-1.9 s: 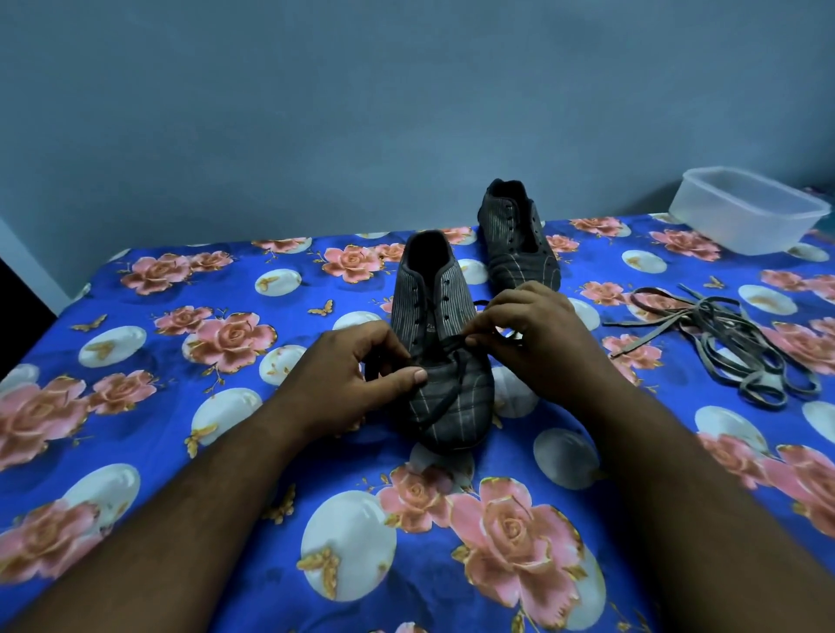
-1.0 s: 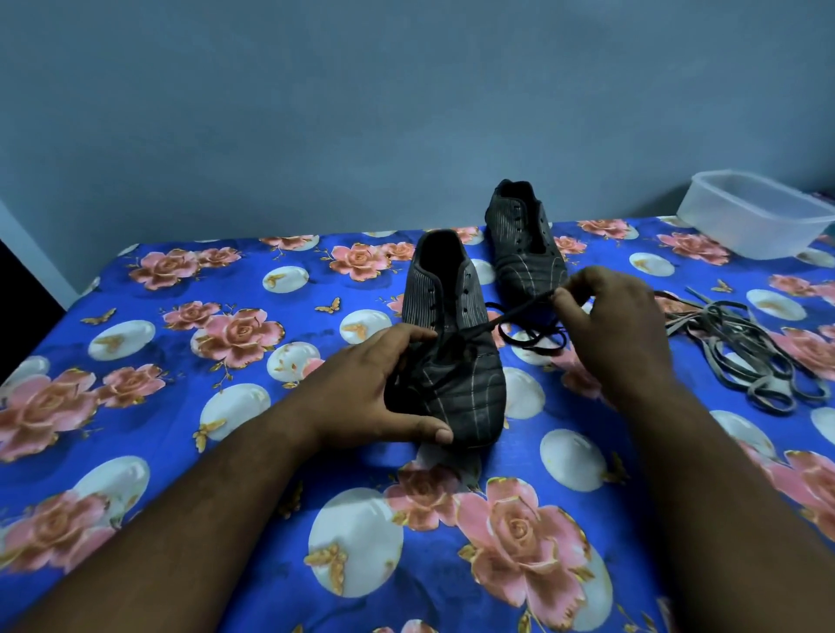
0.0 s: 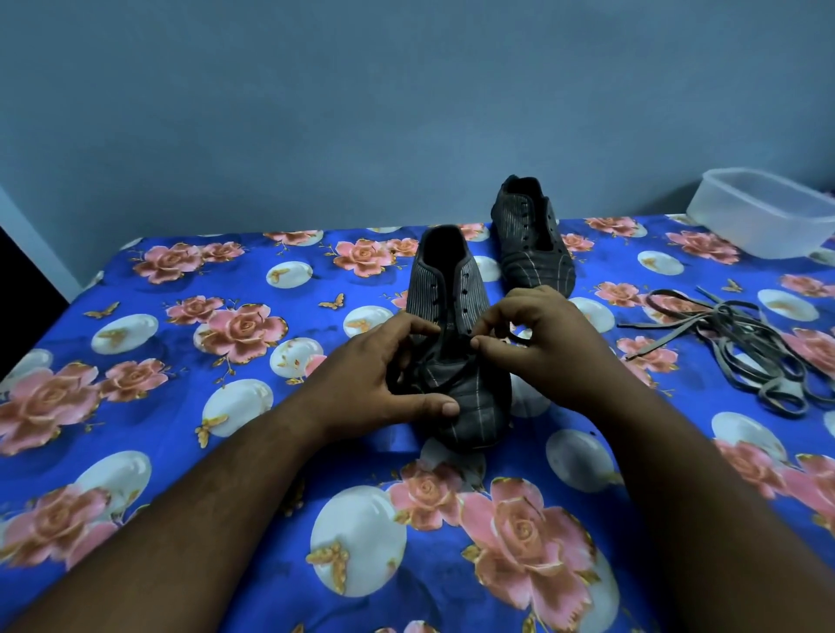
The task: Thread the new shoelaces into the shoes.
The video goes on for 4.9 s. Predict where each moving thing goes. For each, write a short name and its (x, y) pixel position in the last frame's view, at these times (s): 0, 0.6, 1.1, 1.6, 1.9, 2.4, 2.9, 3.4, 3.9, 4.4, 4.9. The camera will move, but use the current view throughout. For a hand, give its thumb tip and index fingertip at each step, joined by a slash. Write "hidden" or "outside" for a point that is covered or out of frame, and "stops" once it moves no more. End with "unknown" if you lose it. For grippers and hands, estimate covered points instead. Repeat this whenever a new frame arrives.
black shoelace: (459, 343) (478, 329) (462, 341) (466, 340) (459, 336) (459, 335) (456, 331) (460, 328) (459, 321) (459, 332) (480, 347)
left hand: (455, 407)/(438, 333) (457, 412)/(440, 334) (444, 356)/(440, 339) (453, 351)/(445, 347) (443, 341)/(442, 354) (437, 349)/(428, 356) (433, 341)/(434, 353) (431, 345)/(416, 355) (442, 348)/(430, 337) (441, 351)/(444, 320) (434, 324)/(430, 346)
right hand: (472, 344)/(476, 343) (538, 275)/(537, 276) (479, 341)/(483, 338) (479, 322)/(477, 308) (471, 326)/(461, 310) (478, 312)/(481, 316) (478, 306)/(485, 309) (488, 292)/(495, 298) (481, 287)/(483, 292) (467, 297)/(471, 301) (530, 330)/(511, 316)

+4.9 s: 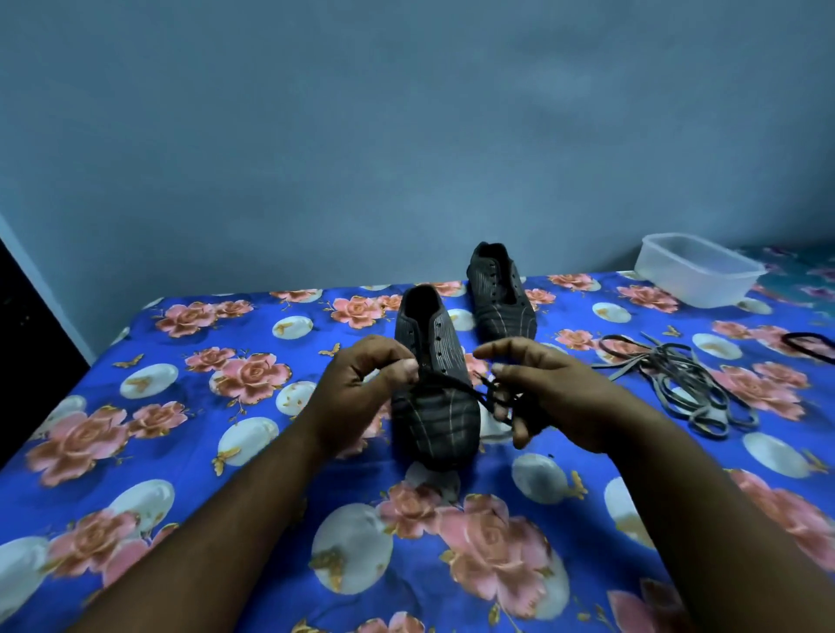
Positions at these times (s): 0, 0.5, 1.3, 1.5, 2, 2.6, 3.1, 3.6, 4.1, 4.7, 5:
black shoelace: (450, 382) (457, 380) (429, 381) (437, 382) (458, 249) (449, 161) (456, 317) (271, 438) (268, 435) (429, 373) (434, 370)
left hand: (412, 363)/(410, 382) (400, 321)/(415, 327) (299, 185)/(321, 202) (304, 147)/(328, 166) outside outside (321, 145)/(334, 157) (417, 394)/(404, 380) (389, 374)/(385, 379) (423, 395)/(415, 370) (415, 391)/(412, 386)
right hand: (490, 368)/(476, 357) (487, 360)/(497, 381) (479, 353)/(489, 375) (491, 300)/(489, 301) outside outside (486, 113)/(472, 125) (443, 376)/(442, 364) (430, 379)/(425, 377) (450, 368)/(446, 374) (450, 356)/(448, 368)

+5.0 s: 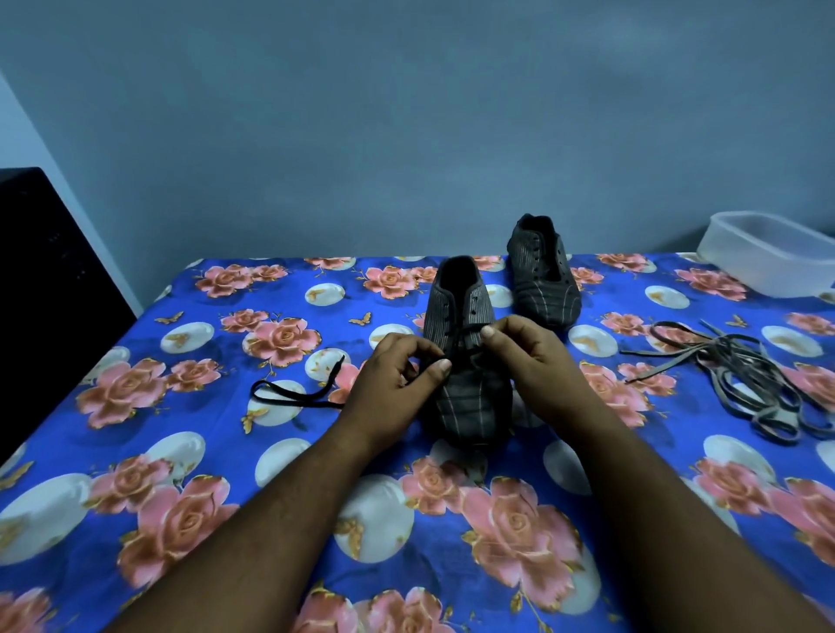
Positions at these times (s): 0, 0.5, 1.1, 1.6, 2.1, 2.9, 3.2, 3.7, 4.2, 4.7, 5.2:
black shoelace: (467, 346) (477, 342) (474, 340) (449, 358) (463, 359) (473, 356) (470, 353) (472, 360) (474, 358) (479, 354) (473, 344)
left hand: (446, 366)/(443, 360) (444, 363)/(441, 363) (434, 356)/(435, 361) (433, 349)/(431, 360) (450, 365)/(450, 352) (462, 359)/(459, 360) (453, 356)/(457, 357) (461, 360)/(459, 360) (463, 361)/(460, 362) (472, 364)/(467, 362) (473, 365)/(468, 361)
right hand: (486, 332)/(483, 345) (513, 307)/(512, 315) (515, 315)/(515, 299) (461, 361)/(465, 358) (479, 360)/(477, 360) (489, 368)/(483, 364) (480, 359)/(467, 351) (479, 364)/(472, 358) (487, 365)/(477, 361) (487, 342)/(483, 337) (481, 317)/(478, 322)

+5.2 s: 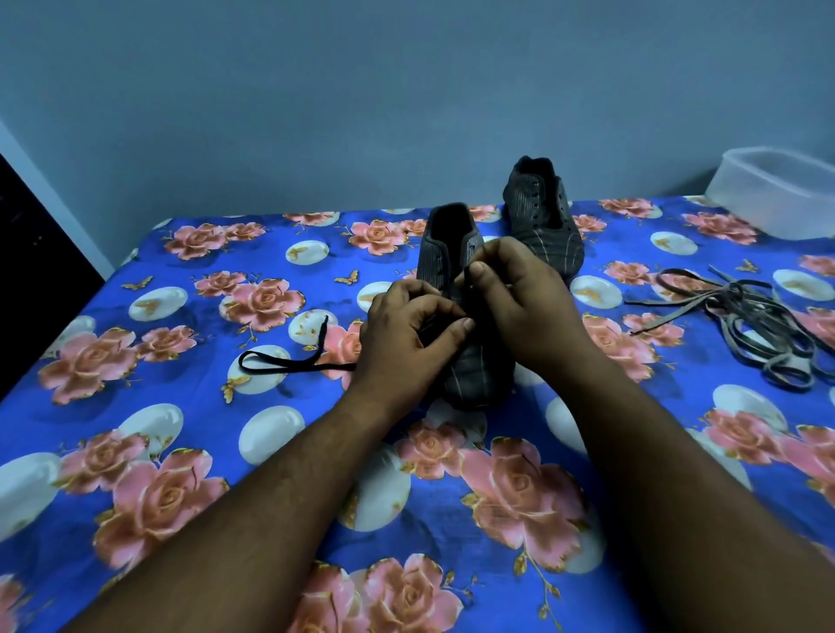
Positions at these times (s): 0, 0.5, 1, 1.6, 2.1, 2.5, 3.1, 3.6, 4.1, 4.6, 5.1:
black shoelace: (470, 298) (471, 298) (483, 291) (479, 305) (478, 305) (300, 364) (483, 304) (490, 298) (500, 267) (541, 11) outside
left hand: (470, 320)/(464, 317) (468, 315)/(459, 315) (468, 316)/(466, 308) (466, 319)/(464, 316) (469, 322)/(464, 319) (471, 319)/(465, 323) (428, 309)/(413, 338) (424, 302)/(407, 336) (370, 187)/(393, 188) unknown
right hand: (477, 267)/(474, 273) (478, 255)/(473, 261) (518, 248)/(513, 259) (492, 281)/(487, 295) (489, 286)/(495, 303) (458, 285)/(458, 311) (522, 261)/(522, 292) (522, 269)/(522, 289) (553, 100)/(533, 82) unknown

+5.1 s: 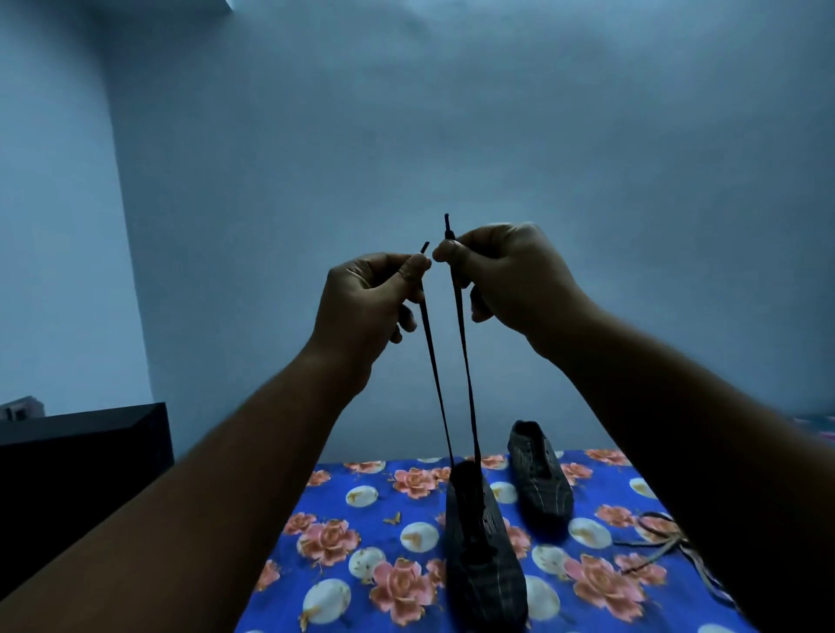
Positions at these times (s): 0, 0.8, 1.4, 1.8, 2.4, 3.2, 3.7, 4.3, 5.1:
black shoelace: (470, 392) (459, 394) (452, 389) hidden hidden (473, 560) (483, 549) (558, 583) (481, 572)
left hand: (422, 261)/(423, 270) (408, 268)/(408, 266) (397, 251)/(410, 253) unknown
right hand: (444, 243)/(442, 259) (434, 242)/(434, 249) (424, 234)/(423, 244) unknown

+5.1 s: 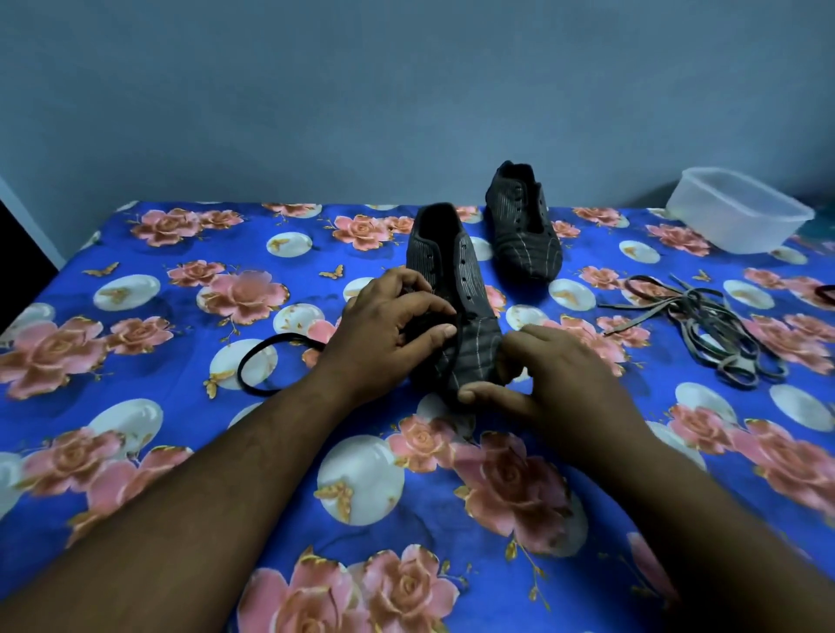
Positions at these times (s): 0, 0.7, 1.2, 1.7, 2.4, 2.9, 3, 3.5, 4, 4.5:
black shoelace: (459, 339) (503, 308) (502, 314) (452, 312) (456, 319) (451, 319) (452, 319) (456, 316) (481, 313) (475, 313)
left hand: (452, 326)/(451, 312) (447, 327)/(446, 305) (420, 300)/(423, 300) (446, 305)/(448, 312) (445, 315)/(437, 312) (429, 321)/(422, 306) (429, 321)/(419, 317) (414, 316)/(400, 324) (434, 299)/(418, 315) (421, 289)/(413, 303)
right hand: (462, 397)/(510, 384) (554, 291)/(578, 299) (518, 268)/(525, 263) (457, 317)/(450, 303) (473, 317)/(478, 319) (468, 313)/(475, 292) (467, 313)/(473, 304) (501, 304)/(507, 308) (530, 434)/(535, 394) (522, 405)/(520, 403)

